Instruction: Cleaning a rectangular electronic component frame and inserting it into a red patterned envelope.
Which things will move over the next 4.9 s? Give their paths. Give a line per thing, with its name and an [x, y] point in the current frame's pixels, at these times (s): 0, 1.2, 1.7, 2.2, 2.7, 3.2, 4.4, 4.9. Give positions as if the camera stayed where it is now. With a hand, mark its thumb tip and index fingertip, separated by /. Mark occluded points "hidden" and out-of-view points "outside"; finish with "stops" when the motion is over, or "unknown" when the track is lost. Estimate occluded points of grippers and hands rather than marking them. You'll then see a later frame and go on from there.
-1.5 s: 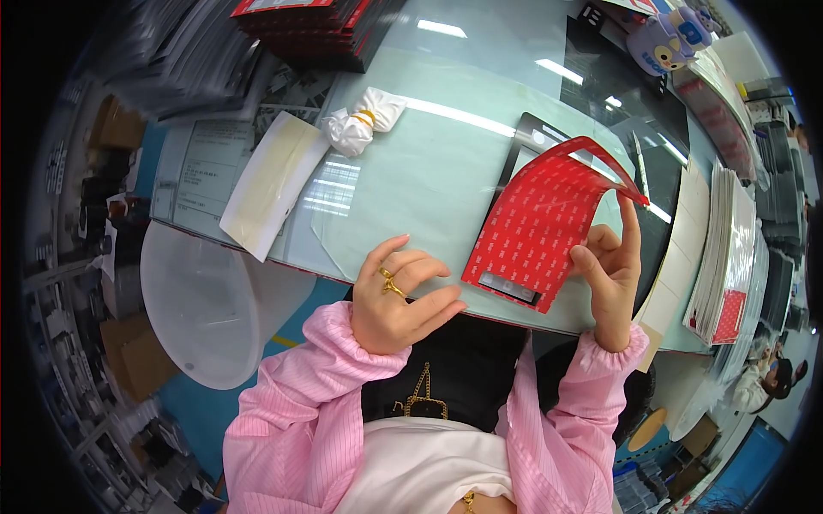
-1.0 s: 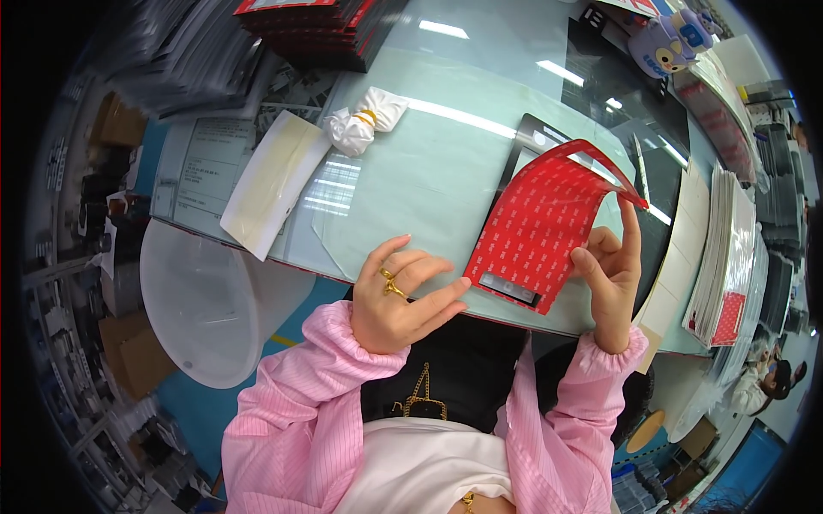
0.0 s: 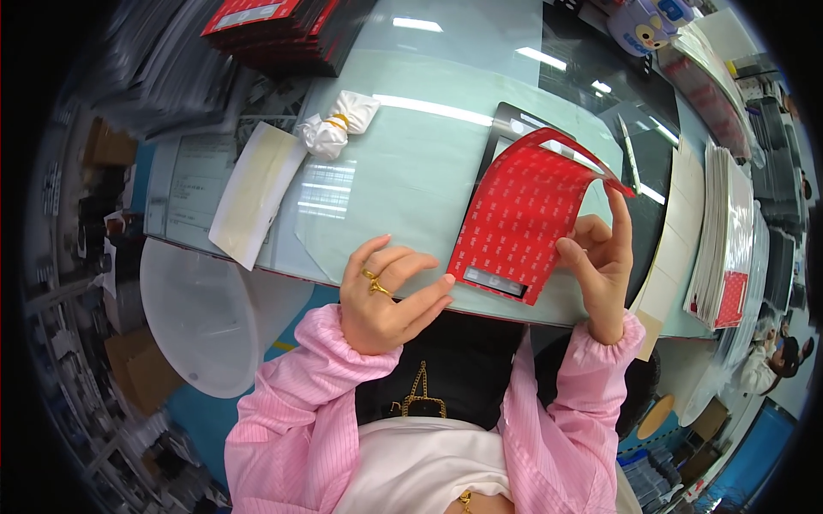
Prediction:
left hand: [441, 295]/[447, 280] [431, 300]/[450, 283] [432, 293]/[451, 279] [449, 301]/[471, 285] [458, 306]/[480, 289] [472, 311]/[496, 294] [486, 317]/[518, 297] [490, 318]/[520, 296]

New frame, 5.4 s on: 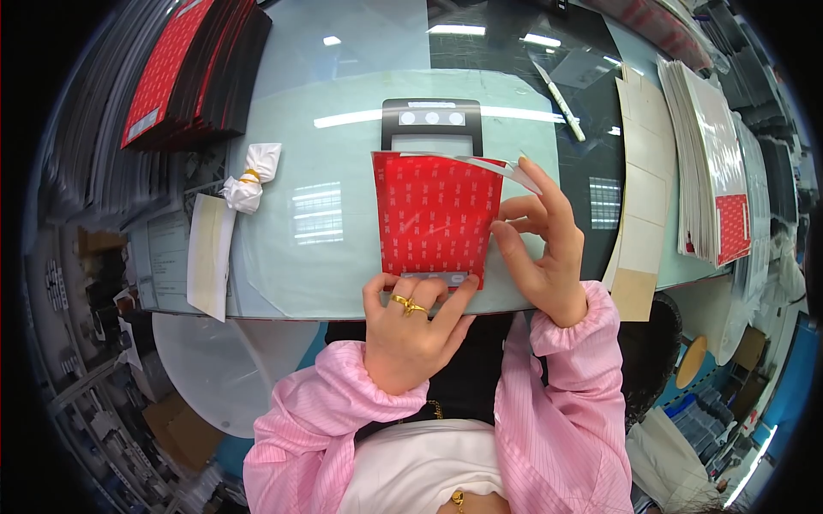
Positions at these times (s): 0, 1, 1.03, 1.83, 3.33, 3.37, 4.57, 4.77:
red patterned adhesive sheet: [437, 215] [440, 225] [441, 228] [454, 246] [453, 237] [455, 237] [451, 255] [437, 270]
left hand: [461, 317]/[472, 281] [459, 326]/[469, 294] [459, 325]/[469, 294] [408, 305]/[407, 278] [383, 296]/[383, 281] [381, 296]/[381, 281] [425, 323]/[426, 352] [436, 337]/[449, 358]
right hand: [496, 227]/[519, 158] [510, 238]/[531, 177] [511, 241]/[532, 178] [514, 291]/[528, 238] [506, 290]/[530, 227] [506, 289]/[530, 227] [514, 299]/[520, 256] [509, 310]/[513, 273]

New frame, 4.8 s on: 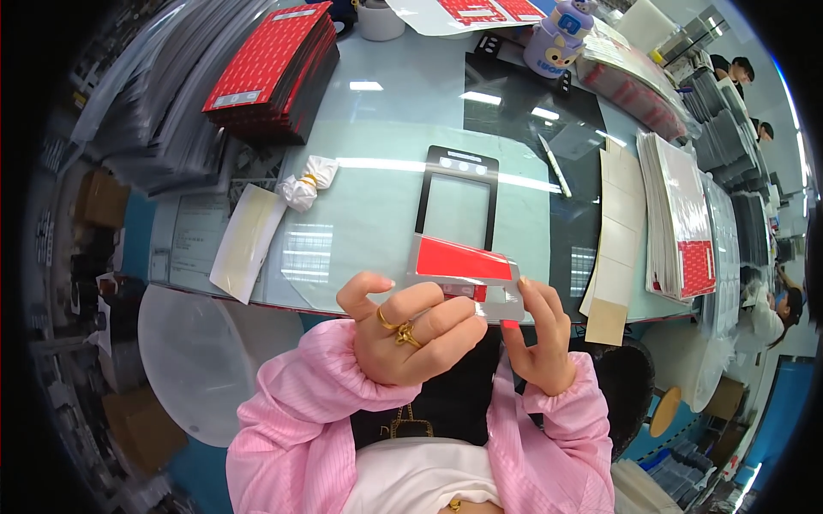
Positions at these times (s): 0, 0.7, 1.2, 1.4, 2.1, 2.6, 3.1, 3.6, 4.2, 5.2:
red patterned adhesive sheet: [464, 270] [490, 279] [453, 268] [451, 273] [456, 244] [454, 242] [457, 245] [453, 244] [454, 240] [456, 234]
white scraper card with yellowish tape: [247, 242] [247, 242] [247, 242] [247, 242] [247, 242] [247, 242] [254, 248] [340, 342] [452, 332] [456, 293]
left hand: [460, 318]/[477, 323] [467, 307]/[473, 290] [465, 164]/[473, 144] [459, 179]/[474, 158] [440, 353]/[454, 341] [439, 348]/[451, 332] [257, 307]/[244, 258] [299, 355]/[315, 335] [429, 348]/[448, 331] [436, 307]/[454, 290]
right hand: [509, 317]/[518, 276] [530, 298]/[534, 292] [535, 254]/[546, 243] [533, 244]/[543, 232] [512, 187]/[510, 181] [511, 181]/[505, 176] [507, 180]/[503, 175] stops

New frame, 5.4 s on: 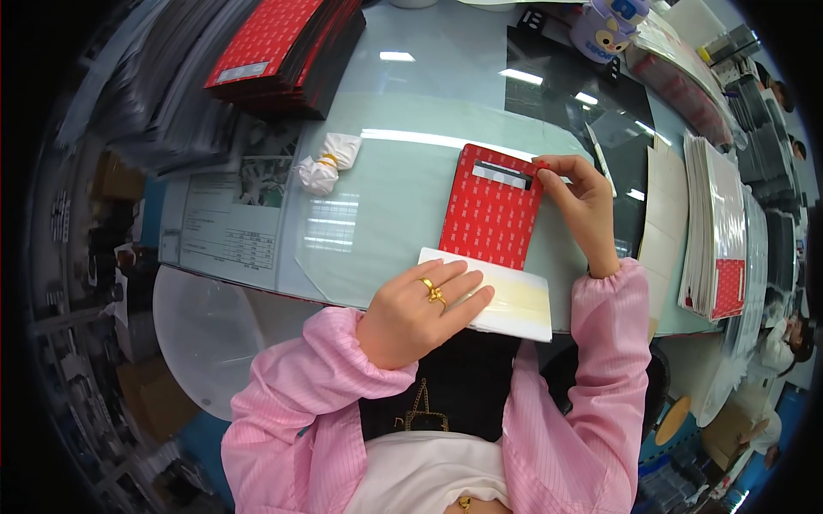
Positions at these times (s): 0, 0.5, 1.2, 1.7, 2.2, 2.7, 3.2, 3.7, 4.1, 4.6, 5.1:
red patterned adhesive sheet: [489, 225] [486, 235] [489, 236] [485, 249] [486, 230] [489, 216] [477, 304] [473, 325] [485, 246] [483, 261] [482, 278]
white scraper card with yellowish tape: [484, 294] [440, 300] [459, 291] [465, 306] [479, 271] [484, 249] [484, 231] [487, 221] [486, 223] [486, 225] [486, 214]
left hand: [459, 307]/[482, 291] [405, 312]/[434, 297] [431, 309]/[456, 288] [440, 327]/[465, 306] [453, 295]/[478, 269] [460, 271]/[479, 247] [462, 251]/[481, 231] [459, 254]/[487, 231] [456, 261]/[483, 243] [457, 260]/[481, 249] [446, 249]/[476, 237]
right hand: [543, 174]/[540, 167] [544, 176]/[541, 170] [546, 180]/[544, 175] [543, 192]/[540, 184] [541, 194]/[538, 187] [540, 195]/[537, 188] [540, 196]/[538, 191] [542, 196]/[543, 191] [539, 203]/[541, 194] [540, 207]/[540, 193] [564, 211]/[559, 195]

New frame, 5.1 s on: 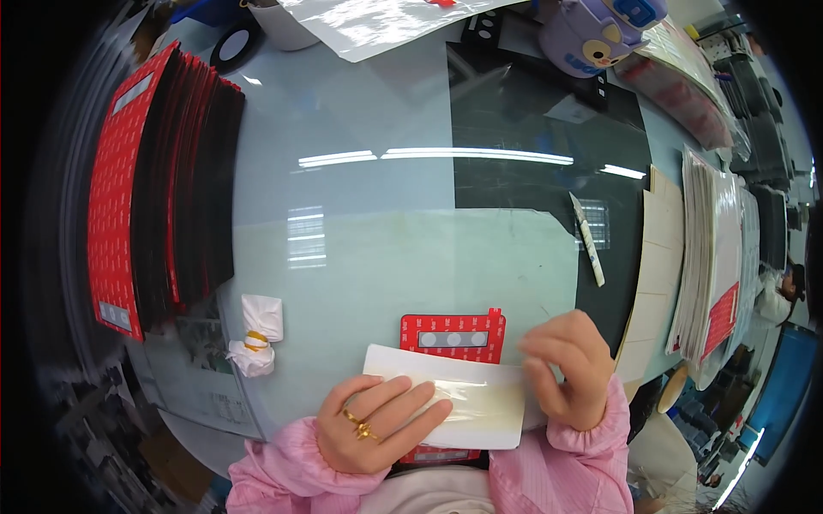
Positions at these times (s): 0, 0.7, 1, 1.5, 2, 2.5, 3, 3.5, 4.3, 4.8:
red patterned adhesive sheet: [450, 347] [450, 347] [450, 347] [450, 347] [450, 347] [450, 347] [454, 304] [455, 307] [470, 322] [469, 321]
white scraper card with yellowish tape: [444, 397] [395, 391] [397, 378] [399, 370] [445, 395] [449, 405] [448, 404] [452, 402] [459, 395] [460, 397]
left hand: [409, 412]/[438, 402] [356, 388]/[382, 401] [369, 380]/[388, 380] [377, 372]/[397, 368] [402, 416]/[432, 401] [410, 417]/[437, 383] [421, 418]/[444, 369] [425, 421]/[448, 367] [432, 423]/[447, 366] [433, 424]/[447, 366]
right hand: [537, 347]/[531, 338] [485, 420]/[502, 384] [478, 417]/[501, 377] [476, 418]/[500, 378] [482, 428]/[519, 380] [459, 330]/[447, 306] [436, 319]/[428, 308] [439, 312]/[432, 307] [448, 316]/[431, 307] [443, 322]/[429, 319]

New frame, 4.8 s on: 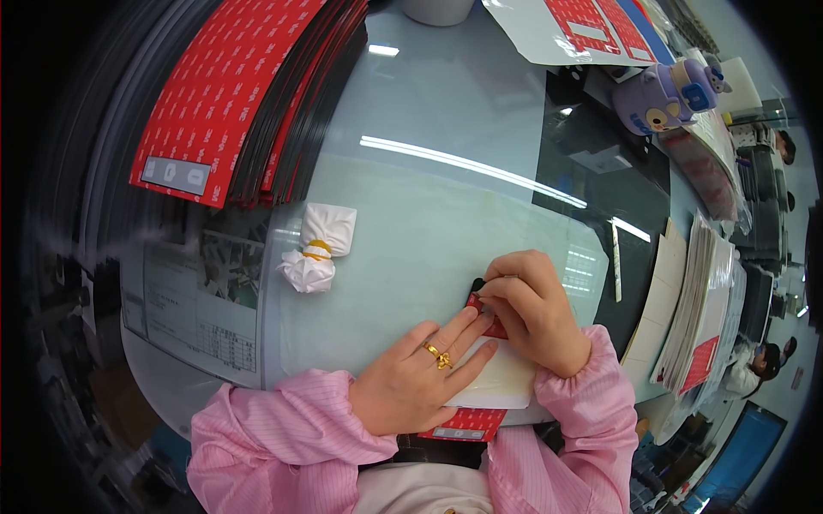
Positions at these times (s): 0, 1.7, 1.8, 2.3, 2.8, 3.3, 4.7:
red patterned adhesive sheet: [486, 316] [478, 401] [478, 401] [480, 399] [486, 401] [492, 405] [481, 402]
white scraper card with yellowish tape: [489, 377] [502, 343] [502, 344] [501, 333] [484, 336] [475, 336] [500, 349]
left hand: [451, 403]/[485, 343] [467, 394]/[487, 380] [467, 394]/[486, 379] [467, 395]/[479, 380] [476, 388]/[488, 373] [475, 393]/[485, 374] [466, 400]/[480, 380]
right hand: [493, 300]/[489, 291] [539, 359]/[533, 327] [539, 359]/[533, 327] [538, 350]/[529, 318] [525, 348]/[507, 318] [511, 342]/[494, 316] [547, 367]/[536, 336]

